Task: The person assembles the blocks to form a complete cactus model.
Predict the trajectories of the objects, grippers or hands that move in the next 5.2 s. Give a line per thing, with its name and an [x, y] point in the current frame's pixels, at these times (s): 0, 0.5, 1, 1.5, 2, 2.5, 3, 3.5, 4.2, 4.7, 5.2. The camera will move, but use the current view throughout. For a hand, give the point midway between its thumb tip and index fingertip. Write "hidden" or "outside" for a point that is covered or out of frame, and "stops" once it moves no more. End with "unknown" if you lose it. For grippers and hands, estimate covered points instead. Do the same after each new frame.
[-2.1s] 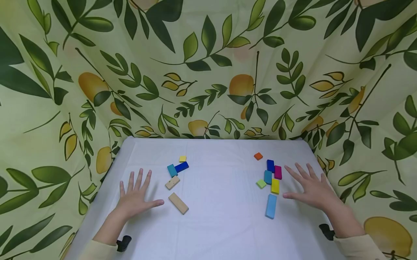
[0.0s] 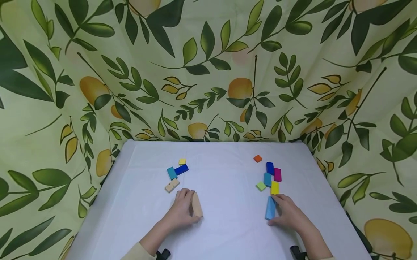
long plain wooden block: [197, 205] [211, 211] [218, 217] stops
long light blue block: [270, 208] [270, 208] [269, 206] [254, 195] [234, 188] [219, 189] [216, 192] stops
left hand: [200, 206] [214, 212] [221, 219] [222, 219] [220, 220] [219, 221] [219, 221] [219, 221] [220, 206] [222, 211] [222, 211]
right hand: [272, 212] [272, 212] [270, 210] [254, 197] [234, 190] [219, 191] [216, 193] [216, 194] [222, 190] [250, 184] [262, 187]

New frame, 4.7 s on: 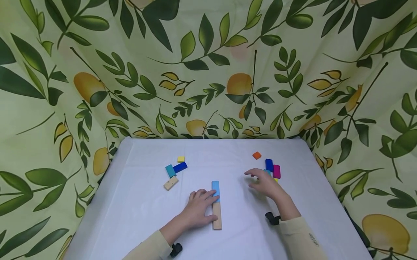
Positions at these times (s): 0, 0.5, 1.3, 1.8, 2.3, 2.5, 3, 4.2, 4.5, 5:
small light green block: [261, 183] [261, 183] [250, 176] [234, 173] [221, 172] [217, 173] [215, 177] stops
right hand: [249, 181] [261, 184] [253, 179] [235, 176] [222, 175] [218, 176] [216, 179] [246, 172] [261, 174] [277, 182]

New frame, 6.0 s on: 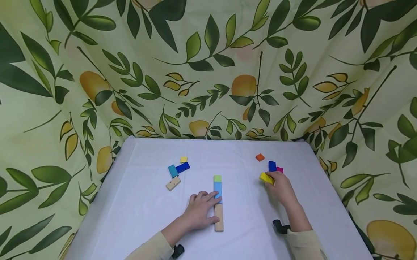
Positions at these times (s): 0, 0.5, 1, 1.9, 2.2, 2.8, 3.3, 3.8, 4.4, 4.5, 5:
yellow rectangular block: [267, 178] [245, 178] [233, 182] [229, 185] stops
magenta block: [280, 170] [280, 170] [280, 170] [280, 170] [280, 170] [280, 170] [280, 174] [280, 174] [273, 168] [270, 167] [250, 167]
right hand: [269, 180] [246, 181] [233, 184] [230, 183] [243, 176] [270, 171] [283, 175] [284, 176] [276, 168] [273, 167] [253, 167]

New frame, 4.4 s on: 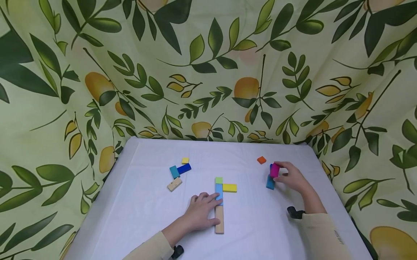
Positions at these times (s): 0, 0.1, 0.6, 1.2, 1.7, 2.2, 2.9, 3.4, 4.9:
magenta block: [275, 170] [272, 169] [252, 169] [237, 175] [235, 177] stops
teal block: [270, 183] [270, 183] [270, 183] [270, 183] [270, 183] [270, 183] [271, 182] [271, 181] [239, 163]
right hand: [278, 171] [275, 170] [255, 169] [239, 176] [236, 178] [236, 178] [263, 178] [272, 182] [240, 164]

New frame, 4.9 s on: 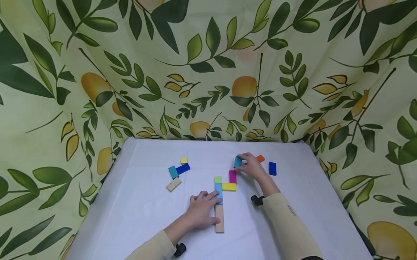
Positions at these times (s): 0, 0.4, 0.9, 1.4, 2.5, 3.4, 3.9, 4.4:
short plain wooden block: [173, 185] [173, 185] [173, 185] [173, 185] [175, 183] [198, 176] [217, 168] [219, 170]
right hand: [239, 163] [233, 164] [234, 163] [246, 173] [233, 180] stops

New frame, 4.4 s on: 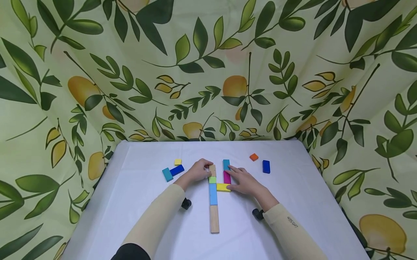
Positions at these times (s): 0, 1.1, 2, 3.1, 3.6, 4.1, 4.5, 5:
dark blue block: [266, 167] [266, 167] [266, 167] [267, 167] [258, 159] [245, 154] [232, 154] [220, 155]
left hand: [215, 170] [218, 195] stops
right hand: [227, 181] [227, 180] [247, 167] [269, 168] [260, 160] [246, 155] [233, 154] [220, 155]

